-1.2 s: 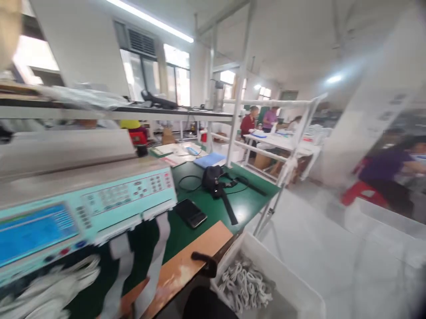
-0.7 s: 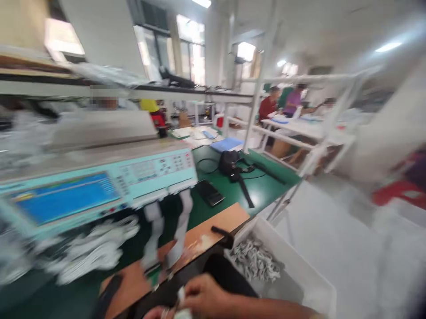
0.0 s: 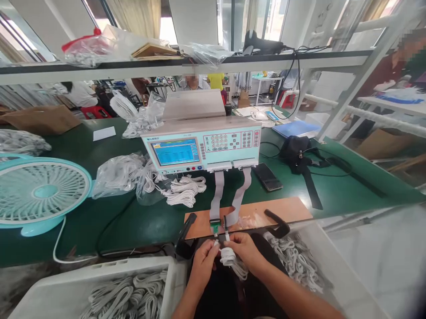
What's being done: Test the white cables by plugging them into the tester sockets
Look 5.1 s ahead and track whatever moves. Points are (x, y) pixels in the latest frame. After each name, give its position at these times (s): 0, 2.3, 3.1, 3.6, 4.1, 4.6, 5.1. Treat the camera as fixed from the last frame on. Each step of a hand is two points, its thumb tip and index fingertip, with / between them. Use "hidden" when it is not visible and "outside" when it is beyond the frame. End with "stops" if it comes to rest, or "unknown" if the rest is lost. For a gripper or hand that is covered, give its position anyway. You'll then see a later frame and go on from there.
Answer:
coiled white cable: (233, 262) (224, 262) (234, 267) (280, 245) hidden hidden hidden
coiled white cable: hidden outside (222, 265) (229, 270) (244, 269) (239, 292) (227, 256)
left hand: (219, 244)/(221, 254) outside (219, 244)/(220, 256) (220, 255)/(222, 268) (254, 297)/(254, 296) (237, 280)/(241, 285) (221, 243)/(222, 244)
right hand: (225, 242)/(229, 247) (221, 241)/(221, 243) (226, 236)/(229, 244) (278, 251)/(284, 255) (249, 265)/(247, 264) (244, 301)/(239, 291) (228, 239)/(228, 248)

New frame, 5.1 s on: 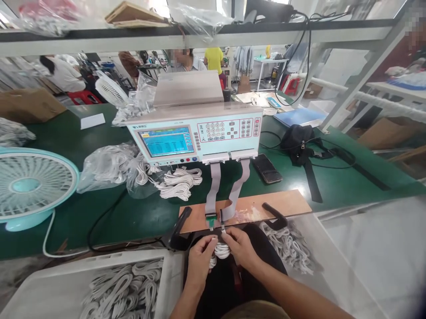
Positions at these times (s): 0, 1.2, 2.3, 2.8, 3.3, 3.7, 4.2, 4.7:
coiled white cable: (212, 261) (211, 257) hidden hidden (225, 262) (252, 254) (248, 255) (237, 276)
left hand: (216, 238)/(217, 238) (212, 233)/(213, 245) (213, 230)/(215, 239) (214, 232)/(214, 241) (229, 273)/(233, 271) (240, 290)/(245, 282) (244, 274)/(244, 270) (231, 262)/(231, 250)

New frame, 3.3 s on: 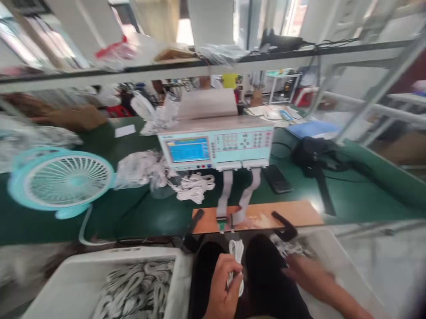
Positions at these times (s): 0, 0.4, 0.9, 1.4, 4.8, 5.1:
coiled white cable: (236, 263) (262, 259) (258, 262) (246, 280) (227, 254) (229, 258)
left hand: (239, 275)/(243, 273) (249, 293)/(254, 285) (253, 280)/(254, 277) (240, 267)/(241, 255) (225, 239)/(225, 244) (229, 244)/(225, 250)
right hand: (286, 272)/(289, 273) (262, 248)/(253, 245) (259, 242)/(249, 241) (248, 267)/(244, 270) (233, 234)/(235, 243) (234, 245)/(239, 252)

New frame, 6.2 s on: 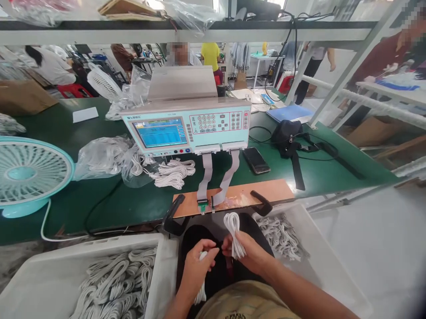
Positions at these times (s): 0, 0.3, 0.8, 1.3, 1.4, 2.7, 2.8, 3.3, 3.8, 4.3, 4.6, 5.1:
coiled white cable: (234, 236) (234, 238) (223, 257) (214, 233) (214, 232) (212, 233) (213, 233) (211, 234) (216, 241) hidden hidden hidden
coiled white cable: (200, 285) (204, 284) (209, 281) (206, 257) (206, 256) (201, 253) (201, 253) (200, 250) (208, 256) (226, 259) (223, 256) (219, 243)
left hand: (218, 248)/(216, 246) (228, 263)/(234, 251) (220, 245)/(224, 245) (207, 223)/(207, 225) (207, 222)/(207, 225) (201, 220)/(207, 221) (202, 220)/(208, 221) (203, 215)/(206, 224) (208, 218)/(211, 227) (219, 220)/(224, 229) (223, 250)/(225, 236) (223, 261)/(227, 258)
right hand: (235, 232)/(231, 243) (234, 233)/(225, 241) (225, 245)/(221, 243) (213, 219)/(213, 224) (213, 217)/(212, 223) (210, 213)/(212, 222) (210, 213)/(212, 222) (210, 215)/(209, 222) (215, 220)/(217, 227) (238, 251)/(233, 258) (223, 249)/(221, 256) (220, 238)/(219, 237)

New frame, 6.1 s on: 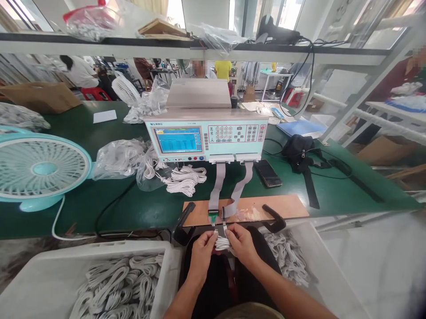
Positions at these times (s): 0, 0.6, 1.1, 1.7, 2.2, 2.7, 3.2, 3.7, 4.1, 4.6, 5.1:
coiled white cable: (222, 244) (226, 246) (223, 249) (222, 246) (223, 247) (223, 252) hidden hidden hidden hidden hidden
coiled white cable: hidden hidden hidden hidden outside (208, 264) (221, 283) outside outside (231, 289) (225, 250)
left hand: (218, 234)/(220, 236) (214, 230)/(216, 240) (211, 231)/(216, 239) outside outside (214, 255)/(217, 229) (223, 246)/(224, 257) (252, 272)/(249, 283) outside (229, 274)/(225, 282) (221, 237)/(221, 238)
right hand: (228, 230)/(227, 237) (225, 226)/(226, 234) (224, 228)/(225, 234) (221, 235)/(221, 231) (220, 231)/(221, 230) (220, 232)/(224, 240) (267, 258)/(263, 258) unknown

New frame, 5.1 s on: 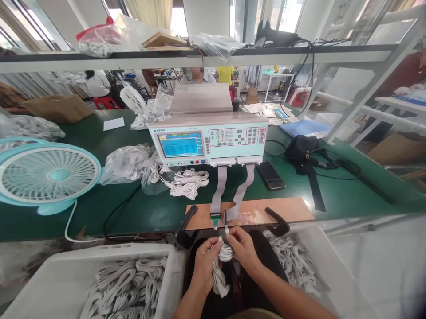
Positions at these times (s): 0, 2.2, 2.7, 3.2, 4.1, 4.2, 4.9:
coiled white cable: (219, 278) hidden (215, 272) (234, 288) (242, 309) (239, 310) (227, 250)
left hand: (223, 241)/(222, 241) (222, 237)/(220, 238) (219, 232)/(220, 244) (229, 241)/(233, 256) (237, 294)/(242, 300) (235, 292)/(240, 293) (219, 238)/(222, 244)
right hand: (227, 235)/(230, 240) (225, 227)/(224, 236) (223, 233)/(225, 240) (273, 266)/(275, 267) (239, 294)/(235, 301) (237, 297)/(237, 302) (224, 233)/(225, 240)

